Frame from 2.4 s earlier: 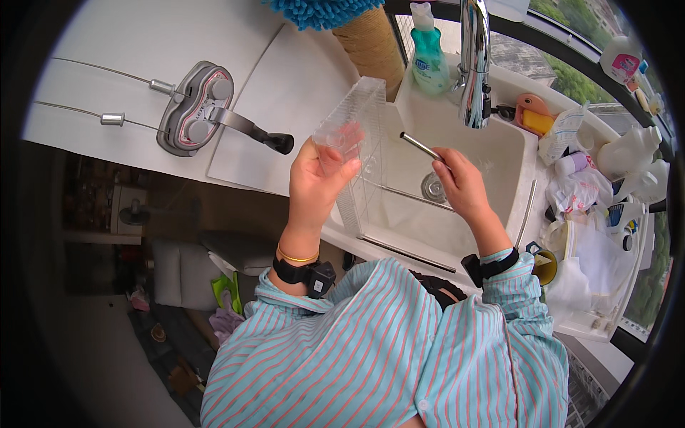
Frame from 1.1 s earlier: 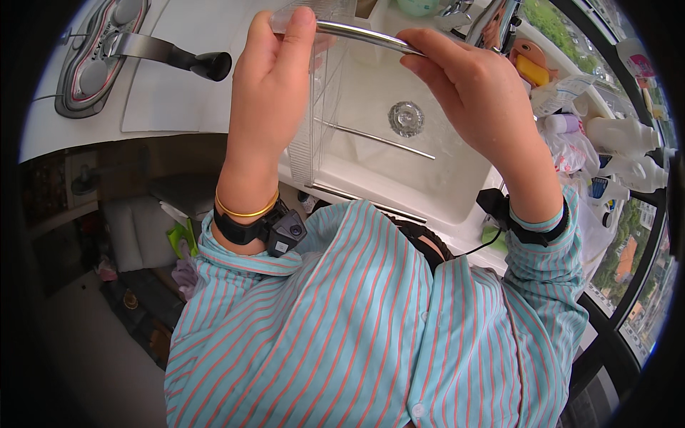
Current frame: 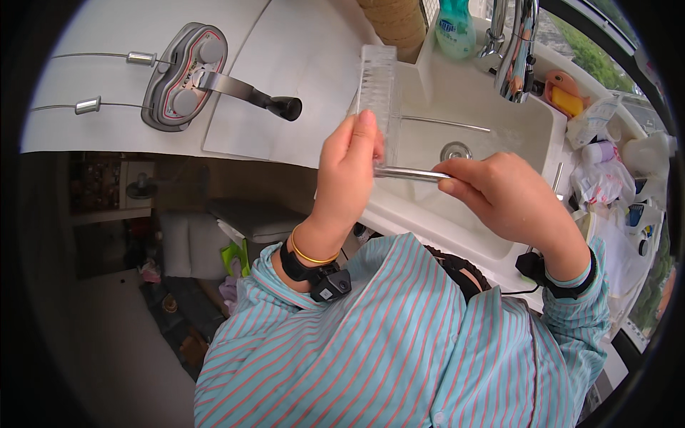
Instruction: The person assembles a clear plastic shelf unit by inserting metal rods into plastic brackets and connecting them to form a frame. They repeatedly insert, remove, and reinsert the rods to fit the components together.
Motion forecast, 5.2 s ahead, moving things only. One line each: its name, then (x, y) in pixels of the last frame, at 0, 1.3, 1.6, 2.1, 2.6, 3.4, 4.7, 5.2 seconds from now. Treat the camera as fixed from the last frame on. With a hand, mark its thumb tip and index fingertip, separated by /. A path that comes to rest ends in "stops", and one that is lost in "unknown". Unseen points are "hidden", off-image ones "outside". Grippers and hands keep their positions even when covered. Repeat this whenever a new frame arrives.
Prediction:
clear plastic tray with metal legs: (377, 107) (381, 154) (378, 152) (392, 170) (390, 164) (416, 186) outside outside
metal rod: (444, 178) (459, 226) (452, 238) (449, 274) (459, 255) (510, 246) outside (416, 412)
metal rod: (557, 180) (556, 169) (548, 147) (504, 163) (505, 178) (512, 123) hidden hidden
left hand: (367, 111)/(370, 149) (381, 113)/(386, 125) (376, 107)/(386, 123) (398, 123)/(406, 142) (427, 158)/(427, 158) (400, 119)/(416, 146) (426, 400)/(473, 391) (489, 412)/(492, 406)
right hand: (444, 188)/(447, 180) (552, 173)/(555, 174) (546, 158)/(547, 155) (453, 152)/(447, 135) (452, 163)/(447, 153) (399, 247)/(458, 160) outside outside

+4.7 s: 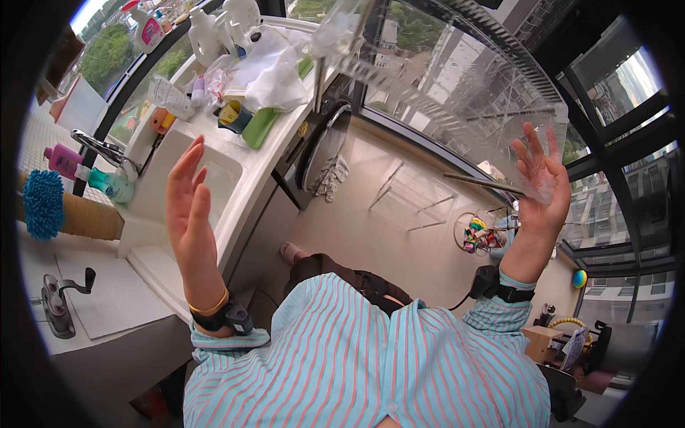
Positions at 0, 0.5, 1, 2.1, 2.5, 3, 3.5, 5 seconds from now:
clear plastic tray with metal legs: (460, 91) (489, 154) (446, 172) (433, 197) (432, 198) (433, 195) (423, 199) (427, 195)
metal rod: (484, 183) (478, 226) (468, 206) hidden hidden hidden hidden (420, 232)
metal rod: hidden hidden (477, 176) hidden hidden hidden hidden (460, 190)
left hand: (201, 185)/(196, 146) (398, 125)/(405, 129) (414, 138)/(407, 150) (402, 169)/(400, 173) (399, 169)/(397, 174) (398, 166)/(397, 172) (387, 166)/(384, 174) (460, 187)/(452, 187)
right hand: (546, 163)/(544, 128) (517, 215)/(520, 201) (476, 210)/(481, 196) (464, 231)/(461, 221) (463, 230)/(461, 220) (464, 224)/(461, 218) (466, 202)/(450, 207) (426, 225)/(423, 225)

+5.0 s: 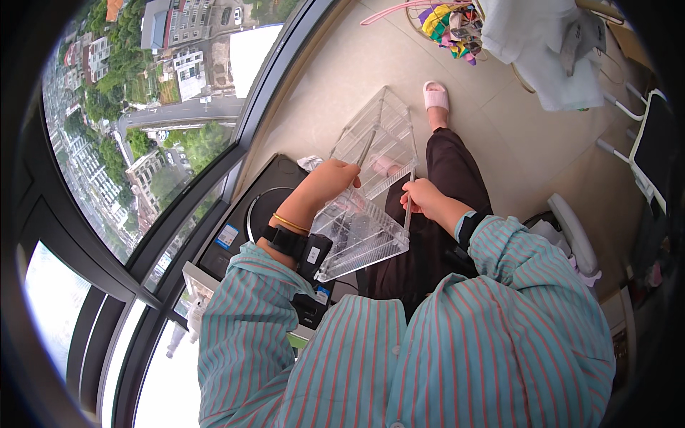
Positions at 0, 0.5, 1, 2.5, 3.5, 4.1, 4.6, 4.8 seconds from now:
clear plastic tray with metal legs: (359, 235) (361, 234) (366, 234) (379, 237) (372, 224) (345, 204) (331, 154) (330, 143)
metal rod: (408, 212) (411, 200) (416, 198) (421, 208) (419, 201) (427, 165) (432, 140) (432, 129)
metal rod: (362, 160) (360, 162) (368, 155) (385, 165) (374, 150) (369, 130) (364, 112) (359, 116)
left hand: (356, 172)/(354, 188) (356, 172)/(356, 189) (365, 167)/(366, 185) (384, 176)/(380, 195) (373, 159)/(368, 179) (404, 289)/(402, 273) (426, 164)/(412, 155) (426, 145)/(409, 142)
right hand: (403, 185)/(401, 194) (404, 178)/(404, 190) (410, 176)/(411, 174) (414, 171)/(414, 175) (393, 151)/(388, 124) (367, 137)/(373, 130) (352, 131)/(364, 115) (346, 135)/(357, 111)

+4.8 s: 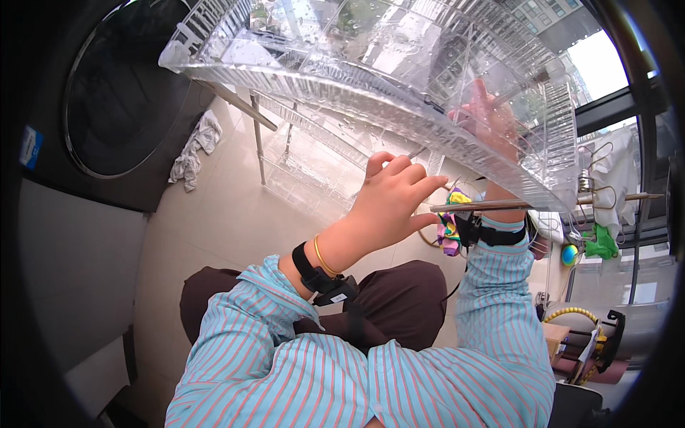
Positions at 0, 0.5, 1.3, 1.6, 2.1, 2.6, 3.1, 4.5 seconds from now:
clear plastic tray with metal legs: (396, 80) (525, 48) (563, 86) (563, 72) (561, 75) (562, 76) (570, 77) (480, 27)
metal rod: (482, 205) (518, 180) (508, 191) (506, 191) (515, 208) (508, 211) (500, 203) (499, 185)
metal rod: (503, 98) (486, 108) (489, 115) (493, 111) (498, 123) (503, 129) (500, 124) (484, 105)
two-tier clear plastic shelf unit: (332, 150) (338, 141) (338, 149) (339, 146) (342, 140) (339, 140) (340, 147) (346, 145)
left hand: (432, 224)/(437, 192) (419, 224)/(431, 197) (426, 219)/(423, 208) (426, 215)/(424, 205) (431, 228)/(432, 210) (429, 227)/(432, 207) (412, 229)/(406, 216) (273, 125)/(213, 105)
right hand: (472, 86)/(461, 109) (488, 75)/(484, 110) (493, 82)/(481, 109) (493, 84)/(484, 113) (481, 113)/(461, 126) (479, 123)/(456, 136) (531, 149)/(512, 128) (530, 184)/(496, 191)

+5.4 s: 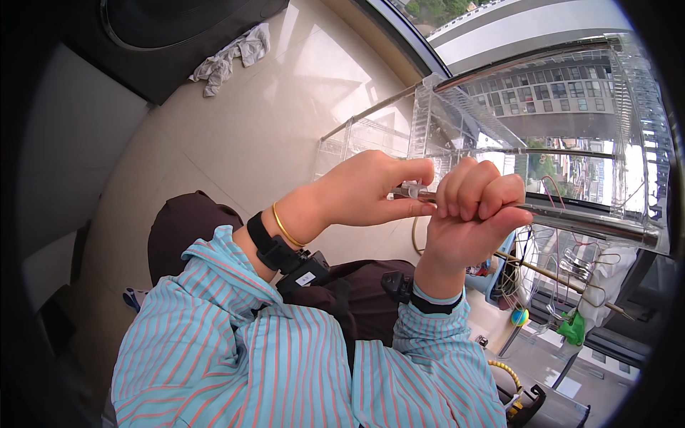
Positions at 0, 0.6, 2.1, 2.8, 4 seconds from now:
clear plastic tray with metal legs: (640, 139) (621, 154) (631, 207) (625, 213) (603, 229)
metal rod: (535, 215) (517, 225) (535, 273) (541, 270) (509, 262)
two-tier clear plastic shelf unit: (417, 139) (414, 144) (467, 181) (465, 180) (537, 190)
left hand: (428, 215)/(418, 188) (423, 213)/(433, 181) (444, 241)/(458, 219) (448, 243)/(458, 224) (455, 243)/(461, 193)
right hand: (538, 221)/(482, 208) (520, 232)/(474, 209) (502, 289)/(536, 261) (545, 275)/(507, 265) (569, 302)/(565, 276)

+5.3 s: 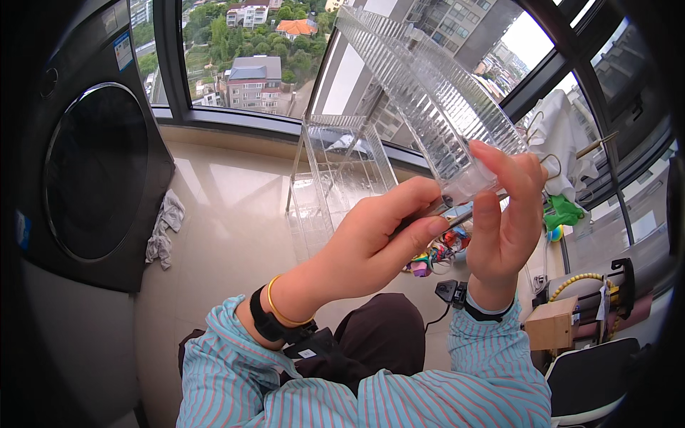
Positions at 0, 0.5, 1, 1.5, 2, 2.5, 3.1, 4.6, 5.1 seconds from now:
clear plastic tray with metal legs: (433, 102) (421, 98) (426, 91) (444, 137) (449, 172) (448, 152) (487, 71) (429, 86) (476, 84)
metal rod: (412, 217) (413, 218) (456, 209) (488, 202) (478, 210) (453, 227) (487, 219) (433, 218) (464, 218)
two-tier clear plastic shelf unit: (337, 177) (337, 177) (337, 177) (337, 177) (337, 177) (337, 177) (320, 212) (319, 212) (325, 204)
left hand: (434, 225)/(440, 204) (443, 226)/(444, 206) (459, 214)/(482, 153) (455, 227)/(462, 172) (406, 241)/(376, 166) (304, 228)/(335, 220) (346, 258)/(350, 247) (348, 243)/(336, 244) (340, 242)/(330, 240)
right hand: (474, 191)/(476, 143) (480, 192)/(477, 151) (537, 214)/(551, 157) (559, 195)/(515, 164) (560, 189)/(533, 148) (563, 185)/(531, 138) (580, 167)/(580, 146) (515, 196)/(499, 178) (460, 200)/(448, 223)

